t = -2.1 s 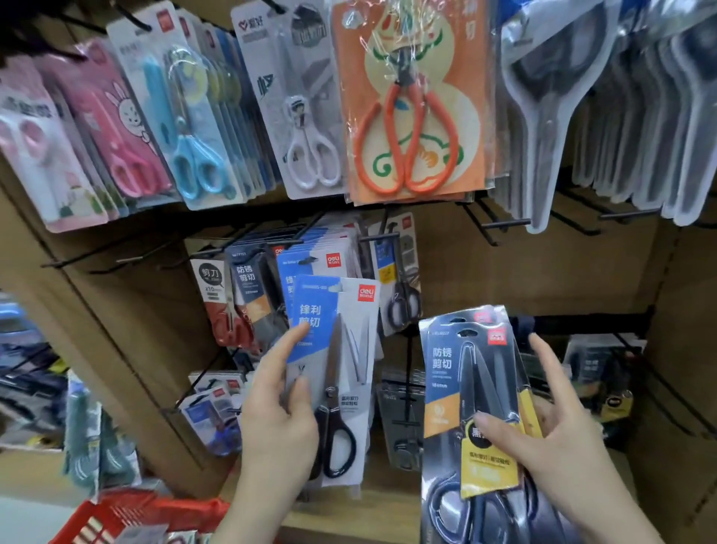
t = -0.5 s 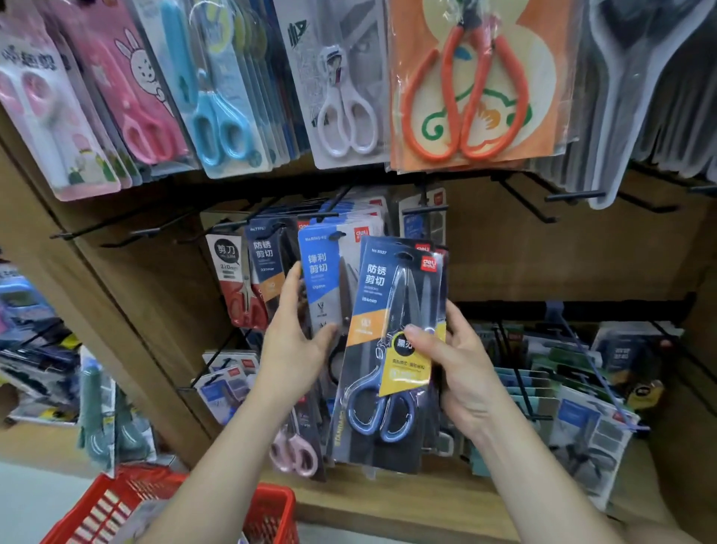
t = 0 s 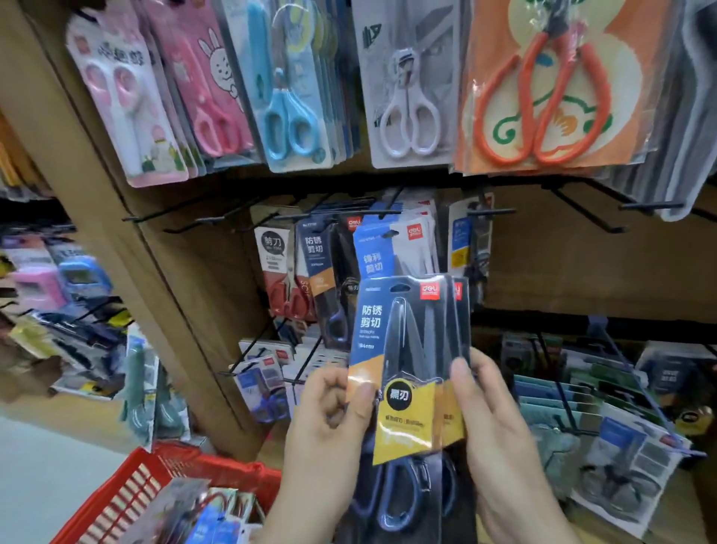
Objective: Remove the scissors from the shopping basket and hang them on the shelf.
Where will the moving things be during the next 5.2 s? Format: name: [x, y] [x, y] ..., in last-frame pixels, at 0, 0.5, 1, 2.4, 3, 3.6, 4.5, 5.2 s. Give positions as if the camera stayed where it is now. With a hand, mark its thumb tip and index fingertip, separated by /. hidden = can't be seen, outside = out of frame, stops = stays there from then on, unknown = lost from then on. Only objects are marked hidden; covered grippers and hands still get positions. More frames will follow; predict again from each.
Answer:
dark scissors pack with yellow label: [401, 404] [278, 350] [309, 320] [307, 237] hidden hidden hidden hidden
dark scissors pack with yellow label: [453, 393] [388, 407] [410, 392] [313, 376] [224, 410] [276, 402] [314, 356] [322, 329]
dark scissors pack with yellow label: hidden hidden [449, 340] [380, 369] [319, 333] [323, 280] [307, 232] hidden
left hand: [370, 384]/[364, 386] [253, 334]/[253, 334] [286, 302]/[283, 302] [279, 338]/[292, 325] [220, 371]/[217, 332] [257, 369]/[264, 344] [275, 365]/[285, 340] [269, 356]/[282, 359]
right hand: [449, 372]/[439, 345] [392, 375]/[413, 344] [422, 362]/[441, 329] [390, 323]/[372, 323] [335, 280]/[308, 254] [335, 274]/[320, 249] [335, 276]/[345, 221] [338, 260]/[325, 235]

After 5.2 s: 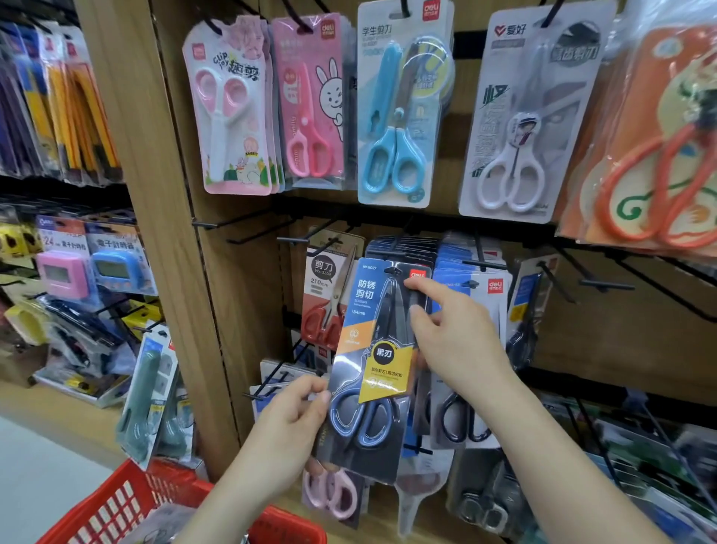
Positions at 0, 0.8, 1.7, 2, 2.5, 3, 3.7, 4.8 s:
dark scissors pack with yellow label: [375, 368] [399, 317] [445, 289] stops
blue-white pack of black scissors: hidden hidden outside outside outside outside [133, 486] [269, 486]
blue-white pack of black scissors: hidden hidden outside outside outside outside [174, 482] [299, 491]
blue-white pack of black scissors: hidden hidden outside outside outside outside [205, 532] [363, 490]
left hand: [325, 391]/[338, 397] [407, 323]/[363, 270] [246, 438]/[261, 443] outside outside outside [201, 426]/[204, 410] [328, 433]/[315, 404]
right hand: [417, 302]/[403, 274] [390, 351]/[405, 289] [354, 413]/[336, 409] [244, 543]/[233, 536] outside outside [249, 442]/[248, 427] [369, 411]/[367, 391]

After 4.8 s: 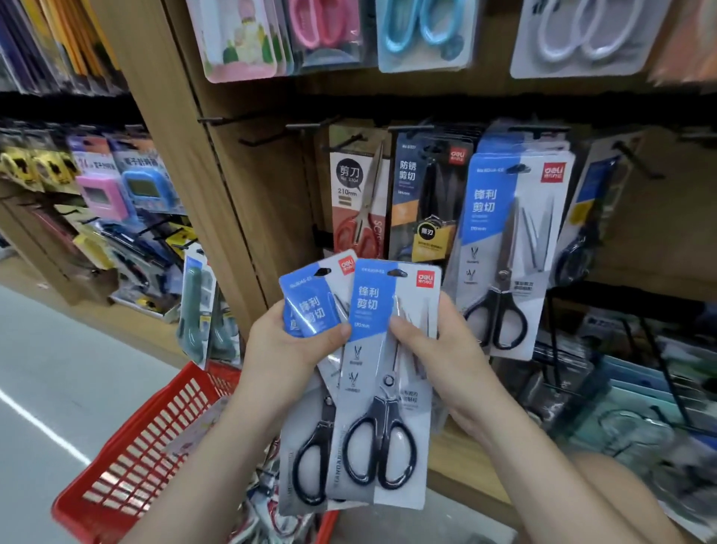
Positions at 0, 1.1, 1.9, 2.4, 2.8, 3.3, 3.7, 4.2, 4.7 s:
blue-white pack of black scissors: [294, 376] [473, 333] [520, 292] [505, 266] [494, 237] [493, 240] [505, 257] [540, 160] hidden
blue-white pack of black scissors: [323, 381] [578, 322] [633, 332] [627, 325] [524, 293] [544, 278] [582, 284] [526, 264] [502, 260]
blue-white pack of black scissors: [387, 384] [612, 384] [658, 389] [665, 385] [534, 352] [552, 327] [580, 345] [536, 334] [534, 345]
left hand: [352, 332]/[338, 306] [462, 196]/[473, 210] [505, 171]/[510, 197] [504, 184]/[486, 182] [510, 260]/[499, 196] [515, 259]/[482, 190] [488, 227]/[483, 189] [512, 174]/[524, 183] [504, 152]/[503, 173]
right hand: [395, 314]/[393, 295] [633, 351]/[605, 347] [716, 386]/[665, 355] outside/[646, 346] [590, 327]/[525, 306] [610, 306]/[557, 286] [652, 317]/[596, 294] [570, 306]/[553, 291] [563, 308]/[551, 293]

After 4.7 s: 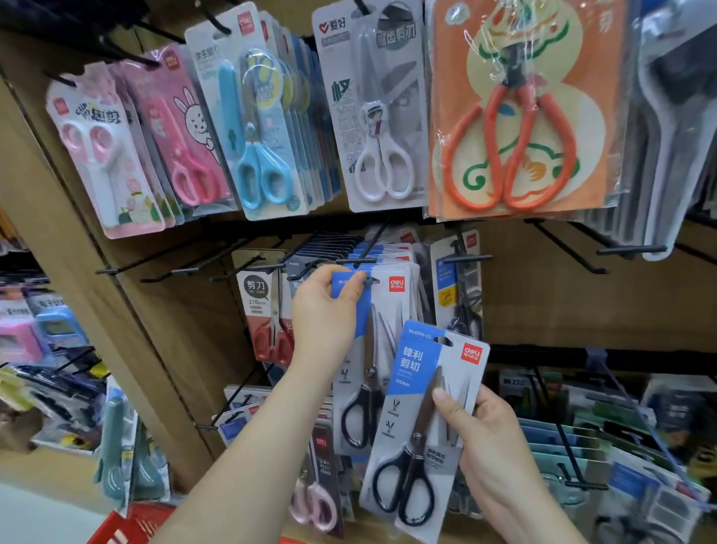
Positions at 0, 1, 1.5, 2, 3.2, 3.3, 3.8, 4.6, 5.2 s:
blue-white pack of black scissors: [370, 359] [373, 303] [374, 277] hidden hidden hidden hidden hidden hidden
blue-white pack of black scissors: [423, 430] [376, 381] [372, 397] [377, 377] [365, 362] stops
left hand: [358, 267]/[360, 283] [350, 313]/[354, 302] [349, 328]/[353, 316] [354, 317]/[349, 307] [121, 507]/[151, 475] outside/[84, 537] outside outside outside
right hand: [434, 392]/[423, 378] [397, 386]/[398, 337] [404, 403]/[395, 424] [412, 387]/[402, 395] [233, 495]/[236, 516] [206, 543]/outside outside outside outside

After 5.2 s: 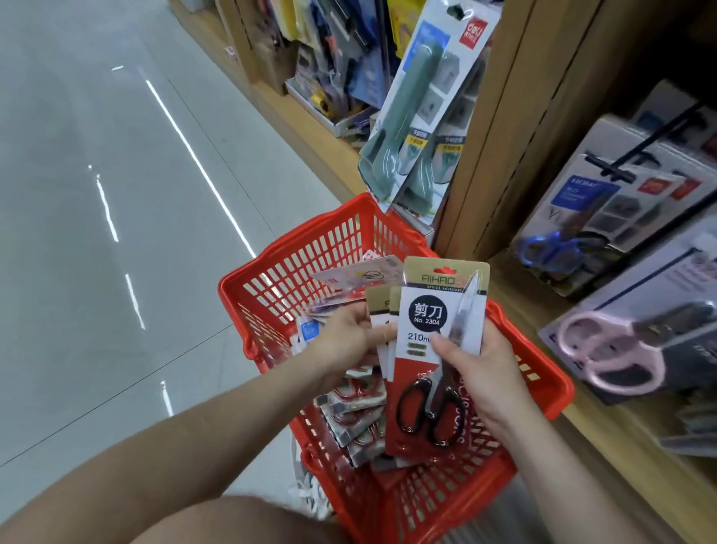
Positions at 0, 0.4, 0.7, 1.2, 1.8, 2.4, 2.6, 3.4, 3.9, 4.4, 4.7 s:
white pack of small red scissors: [358, 274] [363, 274] [378, 271] [624, 353] hidden hidden hidden hidden hidden outside outside
red-white pack of black scissors: [435, 359] [453, 353] [481, 338] [497, 392] outside hidden hidden hidden hidden hidden outside
red-white packs of red scissors: [383, 337] [405, 335] [431, 360] [428, 469] hidden hidden hidden hidden hidden hidden hidden
left hand: [398, 327]/[401, 321] [374, 326]/[378, 282] [353, 291]/[365, 247] [488, 386]/[511, 332] unknown
right hand: [431, 338]/[437, 313] [448, 322]/[503, 261] [476, 303]/[462, 297] [546, 277]/[475, 318] outside unknown

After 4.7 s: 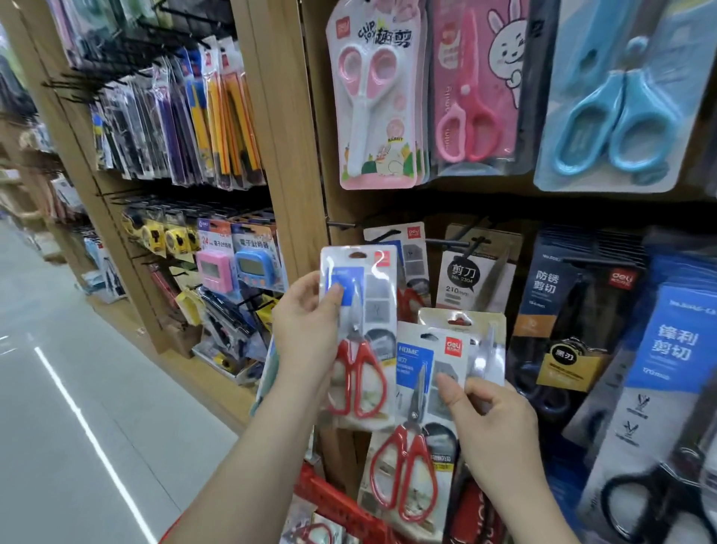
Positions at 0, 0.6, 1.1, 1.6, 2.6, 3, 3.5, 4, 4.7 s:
white pack of small red scissors: [358, 337] [366, 301] [396, 262] [396, 262] [396, 262] [396, 262] [396, 262] hidden hidden
white pack of small red scissors: [417, 432] [426, 431] [403, 431] [350, 345] [371, 308] [382, 286] [387, 282] stops
red-white pack of black scissors: [476, 387] [485, 388] [463, 431] [433, 416] [444, 419] [447, 416] [401, 409] [367, 394] [429, 364]
red-white packs of red scissors: hidden hidden hidden [386, 530] [409, 515] [414, 493] [424, 524] [407, 527] [485, 493]
left hand: [336, 285]/[334, 276] [356, 260]/[343, 244] [396, 371]/[386, 368] [327, 307]/[321, 303] [351, 267]/[348, 265] [354, 284]/[341, 268] [380, 380]/[365, 362] [336, 374]/[338, 371] [402, 342]/[412, 331]
right hand: [441, 371]/[457, 421] [442, 380]/[447, 415] [430, 370]/[435, 408] [445, 394]/[426, 368] [436, 387]/[487, 314] [455, 385]/[519, 320] [432, 379]/[414, 367] [418, 417]/[402, 406] [517, 430]/[511, 413]

